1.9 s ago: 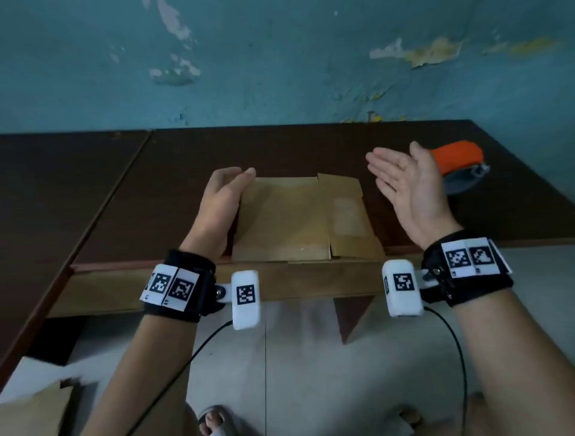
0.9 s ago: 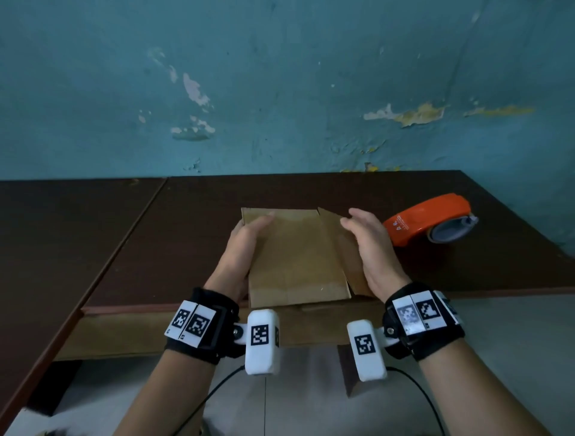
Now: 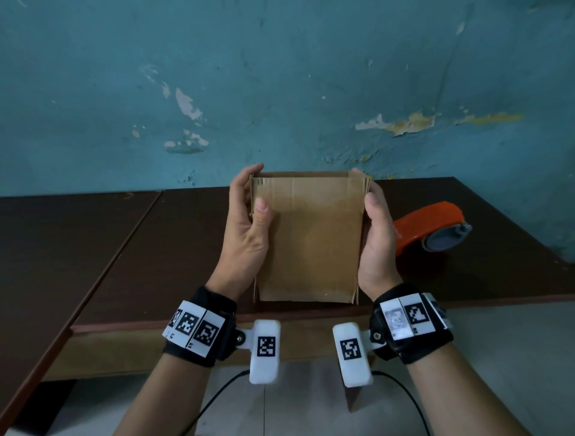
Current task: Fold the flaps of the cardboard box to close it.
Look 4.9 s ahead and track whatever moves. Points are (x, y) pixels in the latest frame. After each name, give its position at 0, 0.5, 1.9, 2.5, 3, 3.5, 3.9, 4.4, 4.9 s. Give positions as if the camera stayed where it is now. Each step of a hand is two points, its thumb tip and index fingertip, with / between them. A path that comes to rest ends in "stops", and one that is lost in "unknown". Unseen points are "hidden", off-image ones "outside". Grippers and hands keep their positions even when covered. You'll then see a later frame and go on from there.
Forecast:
brown cardboard box: (309, 237) (299, 239) (306, 247) stops
left hand: (265, 194)/(263, 172) (241, 182)/(251, 194) (262, 218)/(271, 208) (268, 224)/(287, 202) (264, 211)/(294, 199) (277, 234)/(289, 210) (264, 223)/(284, 213) (274, 223)/(284, 211) (281, 228)/(284, 215)
right hand: (367, 193)/(355, 179) (356, 203)/(359, 165) (345, 222)/(347, 192) (352, 224)/(349, 194) (352, 224)/(345, 193) (351, 225)/(346, 192) (360, 219)/(345, 193) (366, 218)/(347, 193) (369, 222)/(338, 195)

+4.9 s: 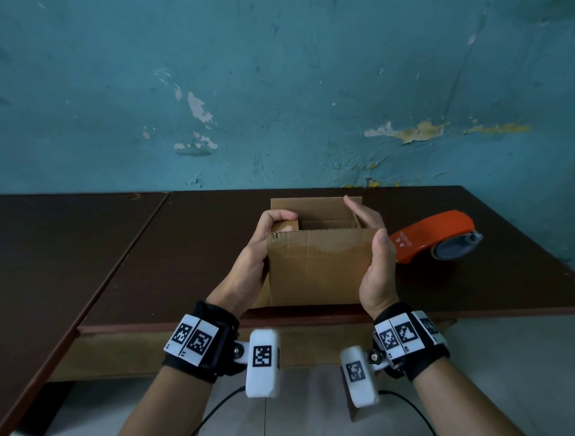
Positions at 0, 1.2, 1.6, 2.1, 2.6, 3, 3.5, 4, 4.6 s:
brown cardboard box: (319, 254) (314, 254) (312, 253) (311, 255) (311, 259) (311, 264) stops
left hand: (294, 233)/(296, 219) (298, 235)/(285, 227) (298, 230)/(263, 193) (296, 240)/(283, 208) (295, 245)/(282, 218) (293, 237)/(282, 236) (284, 236)/(280, 221) (285, 233)/(285, 222) (288, 232)/(285, 220)
right hand: (383, 229)/(350, 201) (378, 224)/(338, 221) (359, 232)/(363, 215) (362, 232)/(367, 200) (351, 236)/(352, 210) (352, 230)/(349, 229) (351, 237)/(348, 235) (351, 238)/(350, 230) (389, 219)/(391, 205)

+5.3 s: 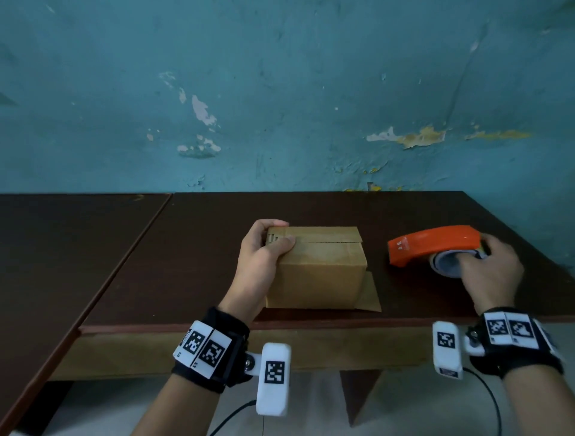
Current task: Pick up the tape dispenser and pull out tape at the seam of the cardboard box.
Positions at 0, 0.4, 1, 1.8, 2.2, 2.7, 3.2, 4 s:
orange tape dispenser: (438, 249) (440, 247) (427, 191) (307, 200) (306, 203) (288, 214) (283, 216) (298, 213)
left hand: (290, 235)/(289, 223) (292, 234)/(291, 222) (293, 235)/(291, 223) (271, 226)/(286, 222) (252, 219)/(272, 223) (258, 259)/(262, 253) (237, 263)/(249, 258) (258, 265)/(265, 264)
right hand: (458, 254)/(468, 235) (456, 249)/(470, 237) (440, 201)/(442, 189) (336, 206)/(331, 195) (335, 208)/(332, 203) (313, 219)/(322, 202) (313, 218)/(322, 198) (323, 218)/(334, 193)

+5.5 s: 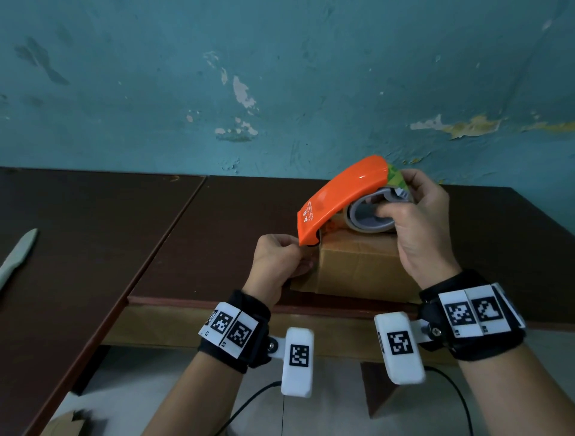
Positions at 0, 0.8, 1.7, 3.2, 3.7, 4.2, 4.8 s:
orange tape dispenser: (357, 196) (358, 195) (362, 194) (410, 190) stops
left hand: (306, 250)/(310, 252) (330, 270)/(341, 236) (351, 238)/(355, 218) (362, 242)/(337, 216) (358, 245)/(336, 219) (334, 205)/(338, 198) (334, 221)/(357, 190)
right hand: (371, 212)/(382, 184) (374, 211)/(382, 184) (371, 193)/(386, 177) (427, 197)/(444, 180) (428, 199)/(437, 154) (426, 193)/(432, 151) (431, 194)/(443, 147)

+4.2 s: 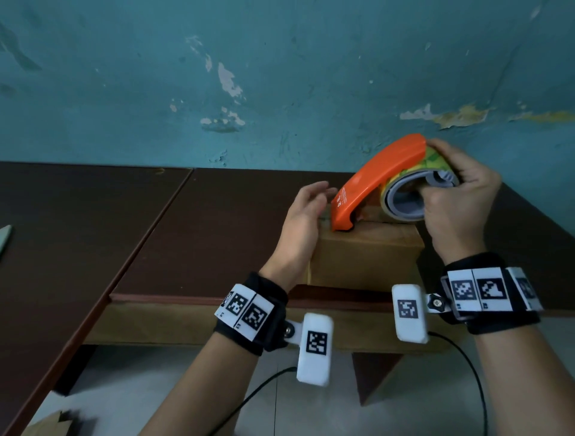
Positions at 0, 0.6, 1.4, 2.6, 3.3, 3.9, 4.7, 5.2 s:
orange tape dispenser: (394, 178) (395, 180) (393, 175) (413, 176) (416, 170) (421, 174) (454, 166) (456, 171)
left hand: (323, 196)/(328, 189) (324, 212)/(346, 180) (325, 206)/(331, 181) (325, 212)/(332, 196) (392, 227)/(359, 171) (390, 246)/(360, 168) (381, 242)/(363, 166) (380, 245)/(343, 165)
right hand: (416, 183)/(421, 140) (421, 183)/(433, 135) (397, 184)/(399, 177) (435, 186)/(432, 171) (426, 174)/(432, 166) (428, 196)/(434, 182) (457, 185)/(476, 177) (465, 182)/(480, 170)

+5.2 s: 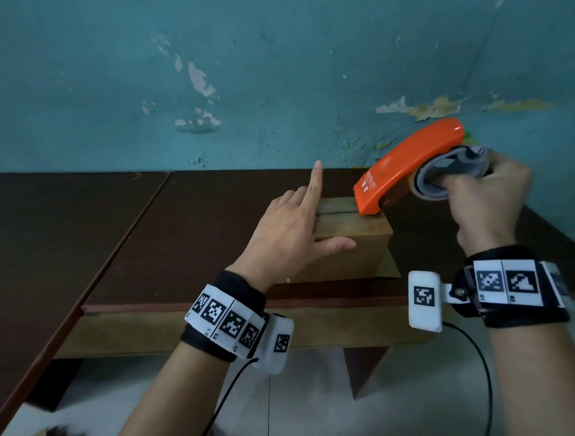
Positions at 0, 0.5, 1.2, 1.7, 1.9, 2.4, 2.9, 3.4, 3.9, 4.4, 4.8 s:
orange tape dispenser: (424, 162) (413, 161) (412, 162) (415, 162) (416, 164) (417, 161) (427, 161) (441, 160) (430, 161) (425, 158) (431, 160)
left hand: (353, 240)/(314, 162) (353, 239)/(323, 177) (372, 261)/(350, 182) (372, 260)/(350, 183) (374, 257)/(346, 180) (373, 244)/(336, 194) (371, 244)/(340, 189) (371, 245)/(339, 191) (373, 246)/(345, 186) (370, 241)/(362, 169) (377, 240)/(371, 177)
right hand: (434, 173)/(446, 160) (432, 159)/(433, 139) (427, 167)/(432, 154) (414, 177)/(404, 180) (419, 185)/(414, 182) (422, 183)/(422, 178) (433, 190)/(434, 181) (447, 184)/(452, 179) (443, 173)/(442, 153) (434, 168)/(439, 154) (436, 173)/(446, 165)

